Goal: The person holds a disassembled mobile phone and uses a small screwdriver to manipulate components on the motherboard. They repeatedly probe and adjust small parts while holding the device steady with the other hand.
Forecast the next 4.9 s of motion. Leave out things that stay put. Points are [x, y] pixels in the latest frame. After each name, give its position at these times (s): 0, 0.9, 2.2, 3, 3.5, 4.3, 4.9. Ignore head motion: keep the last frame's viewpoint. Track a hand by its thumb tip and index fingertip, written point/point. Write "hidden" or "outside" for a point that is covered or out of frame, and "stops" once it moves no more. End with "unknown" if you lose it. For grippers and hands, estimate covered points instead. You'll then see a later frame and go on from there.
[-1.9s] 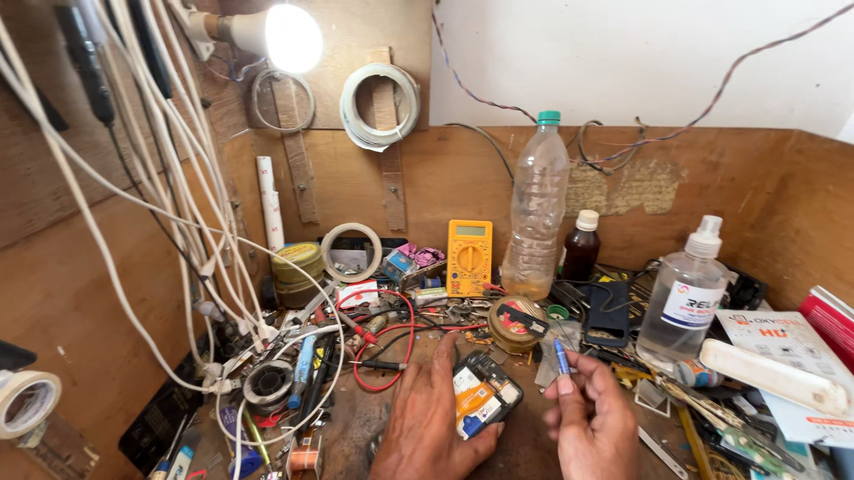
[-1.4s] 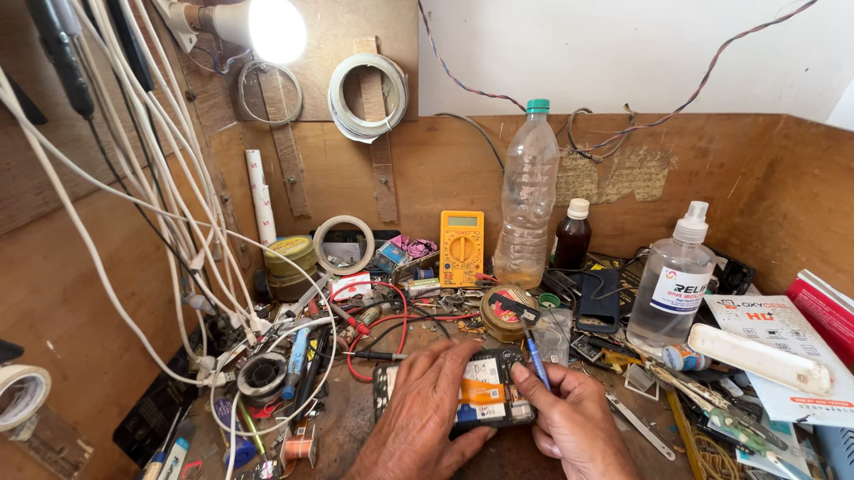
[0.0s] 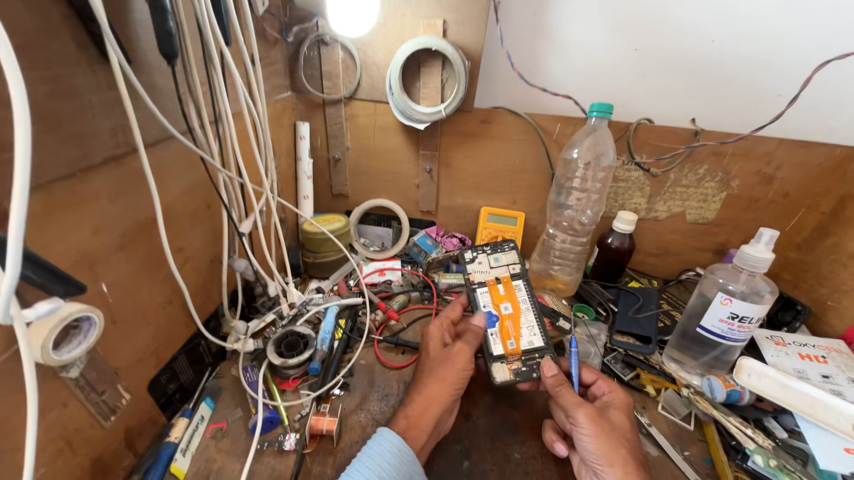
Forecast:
disassembled black smartphone: [506, 313] [480, 318] stops
small blue screwdriver: [575, 365] [554, 367] [561, 387] [567, 372] [568, 371] [564, 372] [549, 378]
left hand: [492, 316]/[495, 291] [492, 354]/[475, 313] [492, 355]/[476, 315] [487, 350]/[481, 311] [488, 349]/[485, 315] [481, 343]/[482, 313] [470, 332]/[475, 306]
right hand: [552, 365]/[542, 372] [545, 363]/[522, 383] [565, 356]/[530, 374] [542, 380]/[536, 375] [546, 377]/[536, 375] [540, 375]/[533, 377] [555, 378]/[547, 368]

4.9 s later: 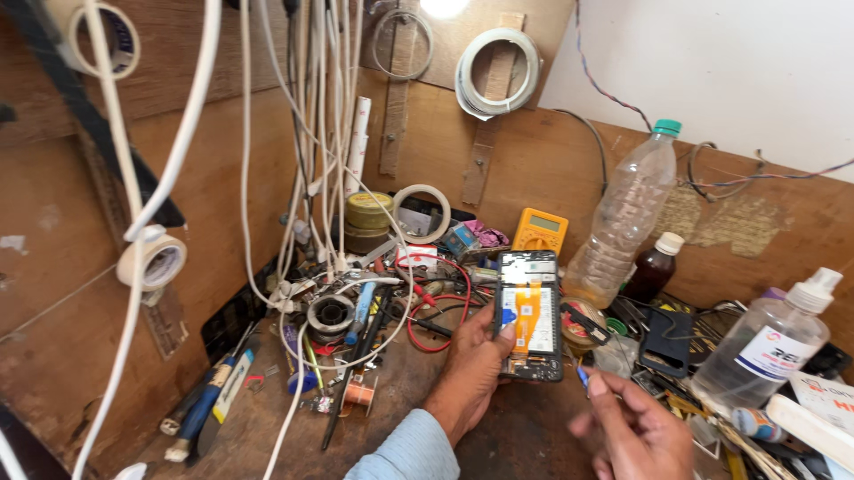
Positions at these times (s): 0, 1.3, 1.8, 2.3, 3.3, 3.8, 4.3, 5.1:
small blue screwdriver: [587, 383] [599, 417] [594, 411] [593, 413] [592, 415] [604, 403] [632, 403] [620, 375]
left hand: [517, 326]/[523, 301] [519, 325]/[515, 290] [520, 326]/[521, 293] [523, 330]/[527, 295] [523, 331]/[532, 317] [518, 329]/[528, 321] [515, 325]/[524, 318] [510, 334]/[510, 314]
right hand: [595, 384]/[585, 373] [576, 404]/[584, 391] [592, 407]/[583, 394] [593, 409]/[584, 400] [593, 416]/[587, 403] [610, 405]/[603, 393] [627, 405]/[623, 387] [608, 375]/[618, 364]

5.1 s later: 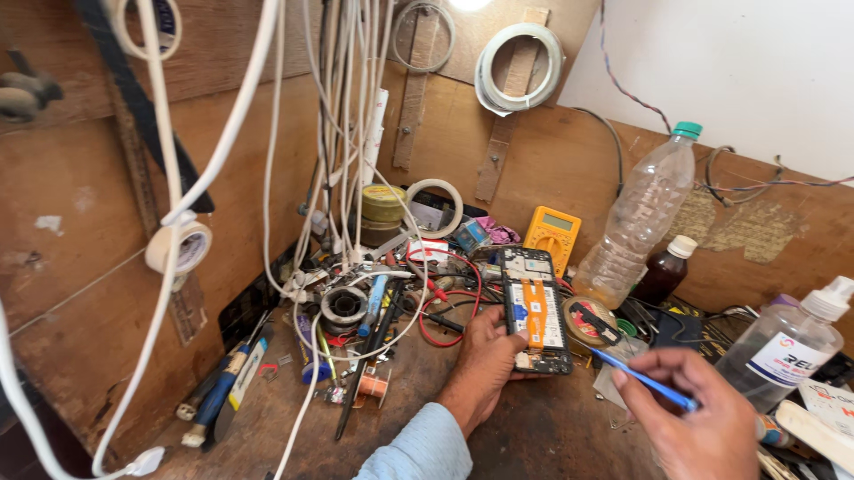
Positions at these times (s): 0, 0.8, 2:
small blue screwdriver: [636, 376] [615, 348] [589, 347]
right hand: [625, 376]/[635, 365] [620, 342]/[635, 331] [582, 347]/[622, 315]

